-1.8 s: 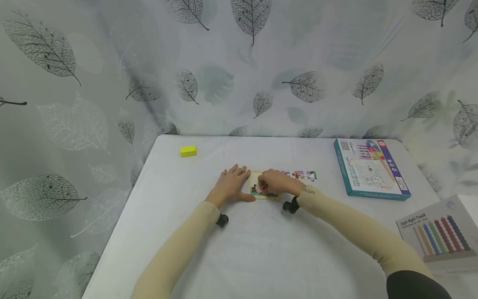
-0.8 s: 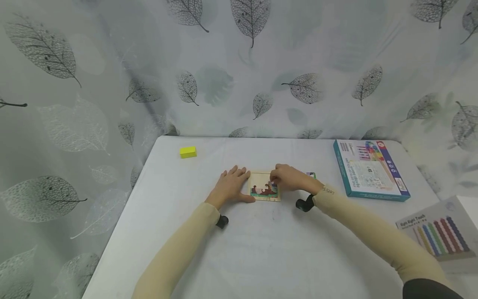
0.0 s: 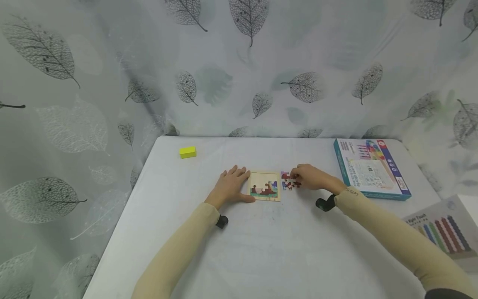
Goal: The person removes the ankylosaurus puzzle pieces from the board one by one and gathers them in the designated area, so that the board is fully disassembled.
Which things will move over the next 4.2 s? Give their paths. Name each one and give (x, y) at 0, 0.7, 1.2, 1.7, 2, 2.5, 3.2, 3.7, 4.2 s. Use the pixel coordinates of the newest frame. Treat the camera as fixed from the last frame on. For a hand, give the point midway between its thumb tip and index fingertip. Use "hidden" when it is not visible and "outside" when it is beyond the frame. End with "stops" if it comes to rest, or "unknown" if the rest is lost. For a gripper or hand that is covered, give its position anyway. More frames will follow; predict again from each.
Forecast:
right hand: (295, 179) (297, 181) (300, 181) (301, 182) (301, 181) (298, 180) (273, 184) stops

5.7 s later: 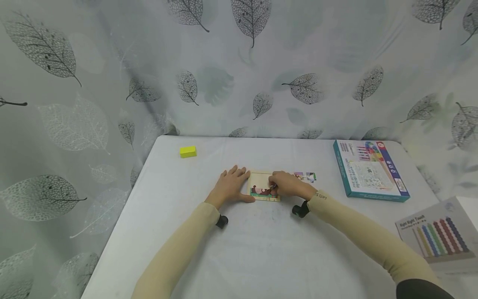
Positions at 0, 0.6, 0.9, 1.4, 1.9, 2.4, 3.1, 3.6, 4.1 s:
blue and purple edge puzzle piece: (273, 185) (276, 182) (283, 180) (296, 179) (308, 180) (311, 185) (312, 187) (312, 187) hidden
right hand: (274, 192) (277, 186) (285, 185) (296, 184) (308, 181) (313, 183) (314, 184) (312, 182) (285, 178)

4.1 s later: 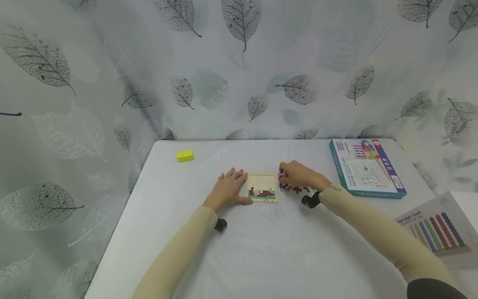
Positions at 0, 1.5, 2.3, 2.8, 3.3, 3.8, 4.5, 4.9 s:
green corner puzzle piece with red tip: (252, 194) (252, 193) (252, 193) (262, 188) (278, 187) (283, 189) (284, 194) (285, 195)
right hand: (282, 179) (253, 193) (255, 195) (263, 186) (279, 184) (285, 188) stops

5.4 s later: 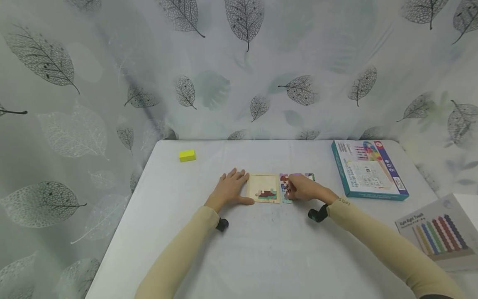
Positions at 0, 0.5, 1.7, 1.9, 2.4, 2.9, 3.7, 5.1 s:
red and green edge puzzle piece: (264, 195) (264, 195) (264, 195) (264, 195) (262, 194) (262, 194) (263, 195) (280, 186)
right hand: (291, 193) (290, 193) (276, 190) (269, 192) (266, 197) (266, 197) (268, 198) (285, 190)

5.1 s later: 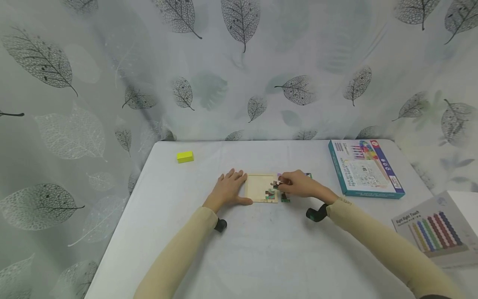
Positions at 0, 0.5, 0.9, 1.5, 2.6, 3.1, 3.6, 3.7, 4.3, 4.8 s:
red and green edge puzzle piece: (278, 185) (293, 190) (298, 196) stops
green and teal corner puzzle piece: (270, 194) (270, 194) (270, 194) (270, 194) (270, 194) (270, 194) (270, 194) (270, 194) (270, 193) (284, 187)
right hand: (284, 189) (300, 196) (309, 199) (304, 201) (300, 195) (277, 191) (270, 196) (270, 196) (271, 193) (286, 186)

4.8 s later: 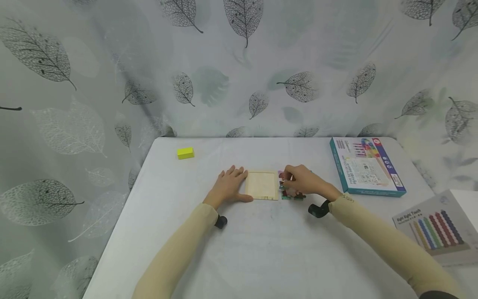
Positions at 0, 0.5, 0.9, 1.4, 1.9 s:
green and teal corner puzzle piece: (285, 184) (302, 185) (309, 191) (314, 195) (314, 195)
right hand: (287, 184) (304, 186) (312, 191) stops

